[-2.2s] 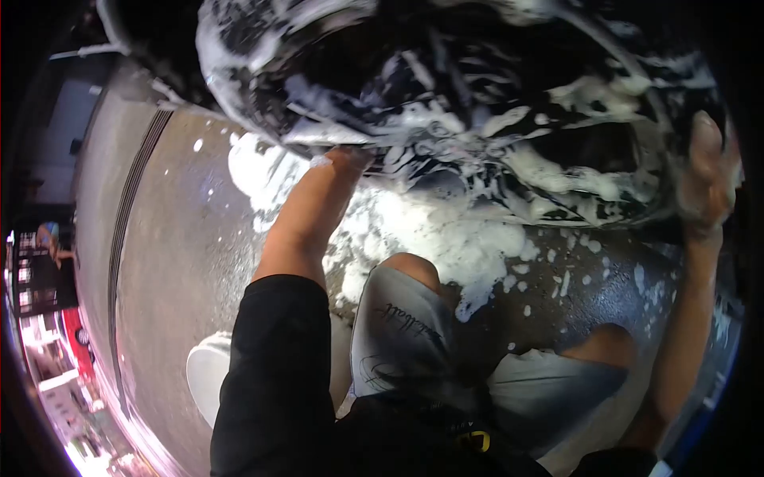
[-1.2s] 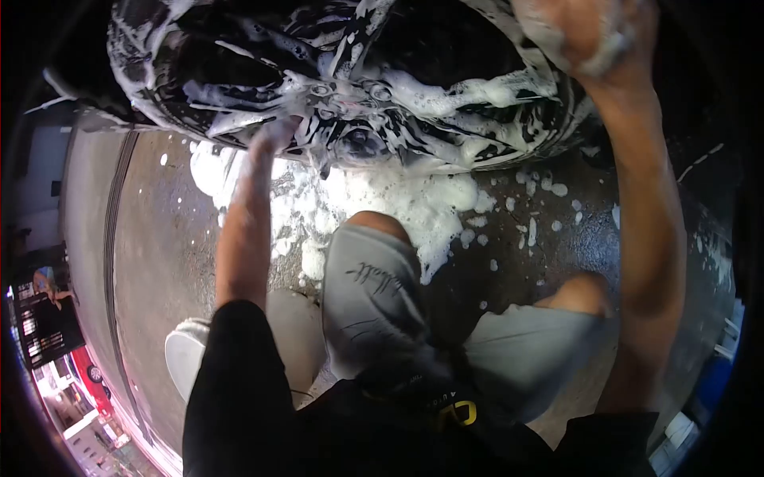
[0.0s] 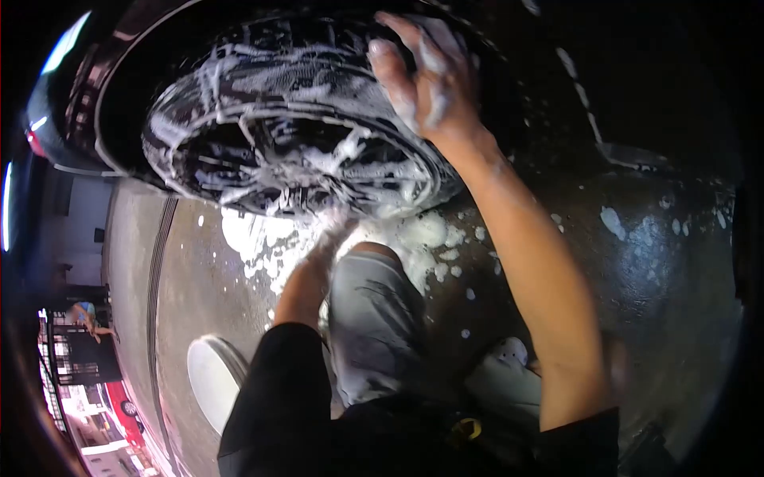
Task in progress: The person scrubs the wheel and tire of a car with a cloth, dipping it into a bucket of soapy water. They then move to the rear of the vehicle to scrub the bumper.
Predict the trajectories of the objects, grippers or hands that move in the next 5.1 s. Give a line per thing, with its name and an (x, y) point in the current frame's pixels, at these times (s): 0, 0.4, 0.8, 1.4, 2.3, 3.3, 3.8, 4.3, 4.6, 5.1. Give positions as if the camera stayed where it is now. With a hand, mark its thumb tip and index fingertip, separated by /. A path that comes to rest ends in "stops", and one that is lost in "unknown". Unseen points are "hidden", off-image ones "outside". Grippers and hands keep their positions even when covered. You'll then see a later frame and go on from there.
gray wash cloth: (335, 217) (215, 300) (206, 389) (230, 386) (354, 210) (181, 127) (398, 231) (482, 74) (407, 55) (180, 187)
left hand: (357, 222)/(359, 211) (220, 295)/(216, 290) (206, 394)/(197, 373) (233, 371)/(237, 363) (319, 215)/(301, 199) (211, 105)/(175, 83) (409, 216)/(402, 203) (481, 65)/(475, 64) (418, 45)/(408, 28) (198, 300)/(194, 261)
right hand: (382, 49)/(395, 14) (358, 32)/(366, 3) (367, 1)/outside (368, 18)/(371, 4) (333, 217)/(342, 197) (396, 51)/(383, 20) (363, 67)/(351, 29) (657, 199)/outside (473, 46)/outside (169, 172)/(169, 129)

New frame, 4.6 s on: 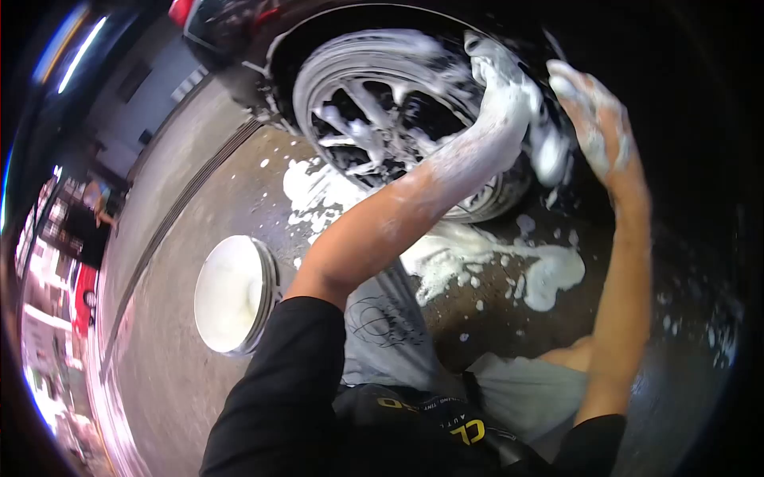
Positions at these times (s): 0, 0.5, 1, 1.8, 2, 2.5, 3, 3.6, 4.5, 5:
gray wash cloth: (519, 101) (352, 98) (295, 116) (311, 108) (308, 123) (329, 119) (228, 144) (175, 134) (109, 187) (150, 154)
white plastic bucket: (239, 295) (239, 295) (235, 300) (238, 325) (238, 324) (252, 345) (240, 324) (216, 304) (231, 318) (231, 318)
left hand: (527, 98)/(525, 87) (274, 197)/(289, 167) (221, 254)/(233, 246) (187, 292)/(189, 285) (188, 290)/(191, 284) (191, 298)/(192, 289) (202, 262)/(196, 258) (163, 219)/(171, 218) (121, 162)/(122, 173) (162, 145)/(178, 158)
right hand: (555, 102)/(557, 74) (373, 82)/(371, 61) (290, 96)/(296, 92) (303, 100)/(309, 93) (305, 105)/(310, 99) (329, 99)/(333, 95) (239, 123)/(239, 127) (173, 114)/(181, 122) (84, 204)/(100, 198) (116, 168)/(132, 166)

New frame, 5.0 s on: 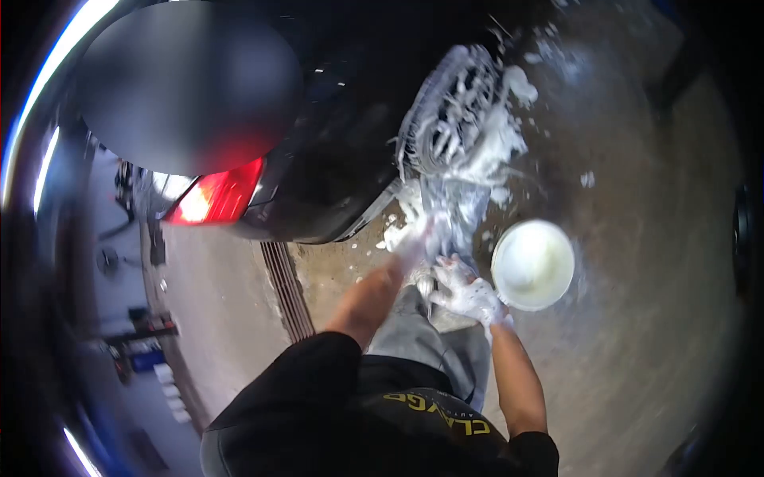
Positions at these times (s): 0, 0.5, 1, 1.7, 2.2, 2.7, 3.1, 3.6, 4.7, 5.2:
gray wash cloth: (448, 227) (400, 182) (407, 182) (358, 239) (355, 240) (370, 266) (330, 251) (297, 262) hidden (317, 261)
white plastic bucket: (532, 265) (532, 265) (507, 282) (471, 319) (344, 372) (292, 350) (287, 338) (286, 324) hidden (278, 328)
left hand: (444, 211)/(453, 209) (381, 214)/(385, 209) (399, 204)/(401, 194) (396, 283)/(395, 279) (346, 248)/(352, 240) (354, 260)/(358, 253) (310, 244)/(317, 241) (301, 266)/(301, 265) unknown
right hand: (435, 297)/(440, 270) (523, 308)/(534, 309) (535, 303)/(546, 317) (450, 343)/(457, 341) (318, 376)/(319, 372) (268, 348)/(270, 346) (269, 332)/(273, 328) (273, 326)/(274, 327) unknown

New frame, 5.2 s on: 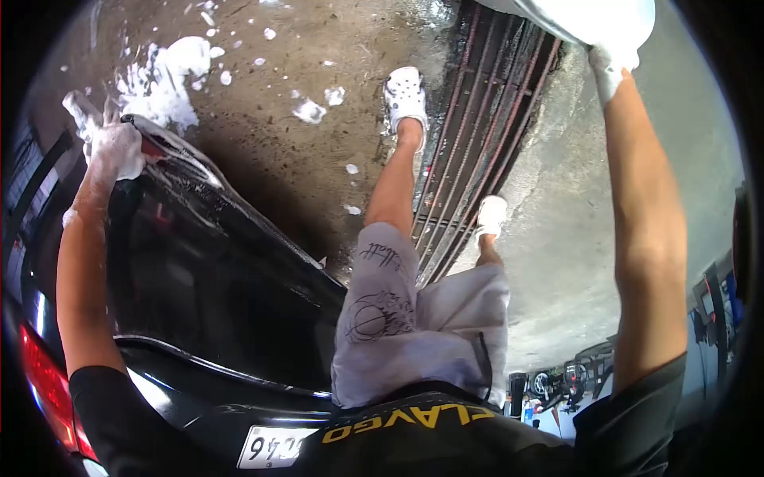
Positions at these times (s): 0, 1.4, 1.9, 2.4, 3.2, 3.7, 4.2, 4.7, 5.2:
gray wash cloth: (101, 131) (364, 298) (365, 302) (385, 317) (407, 333) (381, 332) (368, 348) (376, 333) (324, 372)
white plastic bucket: (579, 18) (564, 287) (550, 312) (509, 328) (470, 340) (448, 350) (450, 346) (452, 342) (467, 338)
left hand: (136, 159)/(133, 150) (376, 308)/(365, 304) (375, 304)/(368, 300) unknown
right hand: (599, 6)/(596, 6) (550, 313)/(553, 306) (547, 309)/(550, 300) unknown

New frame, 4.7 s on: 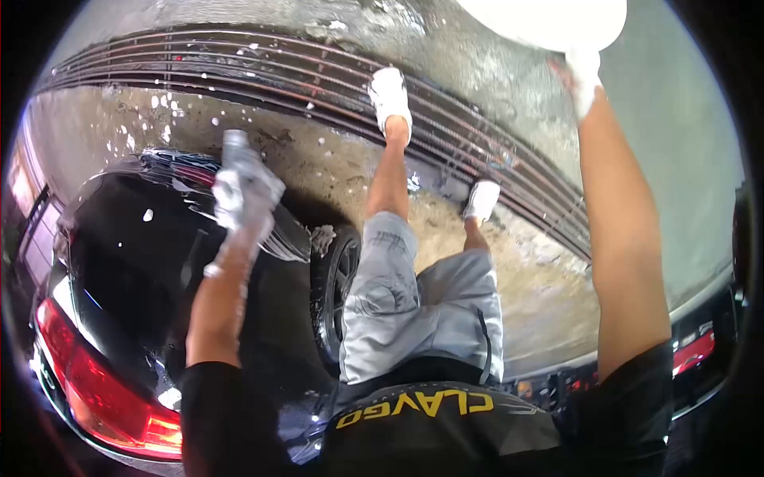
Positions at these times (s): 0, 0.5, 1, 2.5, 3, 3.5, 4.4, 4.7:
gray wash cloth: (245, 185) (343, 354) (452, 421) (409, 365) (373, 312) (376, 286) (370, 279) (358, 319)
white plastic bucket: (543, 20) outside (443, 80) (426, 309) stops
left hand: (387, 86)/(385, 72) (369, 337)/(372, 334) (457, 412)/(456, 410) (416, 380)/(418, 371) (373, 320)/(366, 298) (376, 309)/(366, 311) (380, 299)/(373, 297) (379, 326)/(377, 322)
right hand: (558, 24)/(562, 25) (570, 25)/(573, 27) (517, 73)/(518, 48) (393, 354)/(391, 348) (384, 331)/(386, 325) (345, 274)/(348, 269) (340, 275)/(335, 278) (335, 339)/(331, 343)

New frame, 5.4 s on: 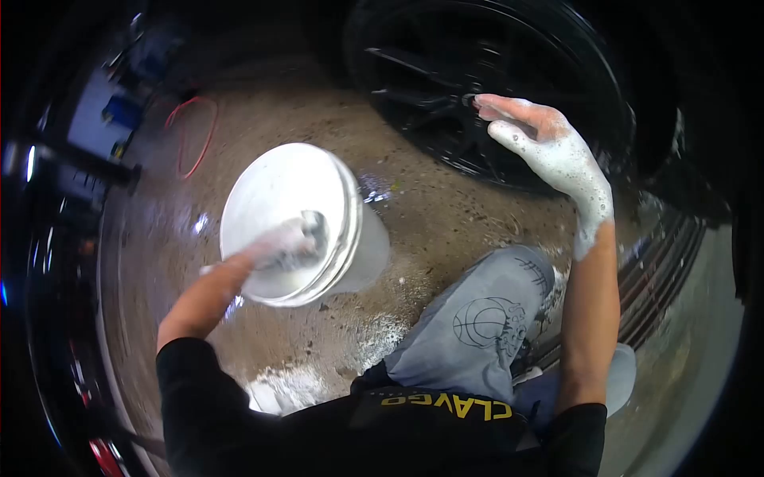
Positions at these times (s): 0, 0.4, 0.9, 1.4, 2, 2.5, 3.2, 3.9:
gray wash cloth: (301, 242) (331, 215) (423, 140) (512, 214) (394, 36) (424, 81) (382, 97) (433, 24)
left hand: (302, 247)/(309, 233) (309, 232)/(312, 227) (454, 124)/(455, 125) (500, 233)/(498, 221) (436, 33)/(430, 44) (445, 90)/(434, 88) (395, 93)/(389, 86) (385, 18)/(400, 8)
right hand: (490, 130)/(478, 101) (609, 152)/(596, 136) (538, 172)/(504, 164) (511, 220)/(502, 220) (618, 62)/(600, 24) (570, 39)/outside (571, 38)/(577, 1) (571, 41)/(582, 10)

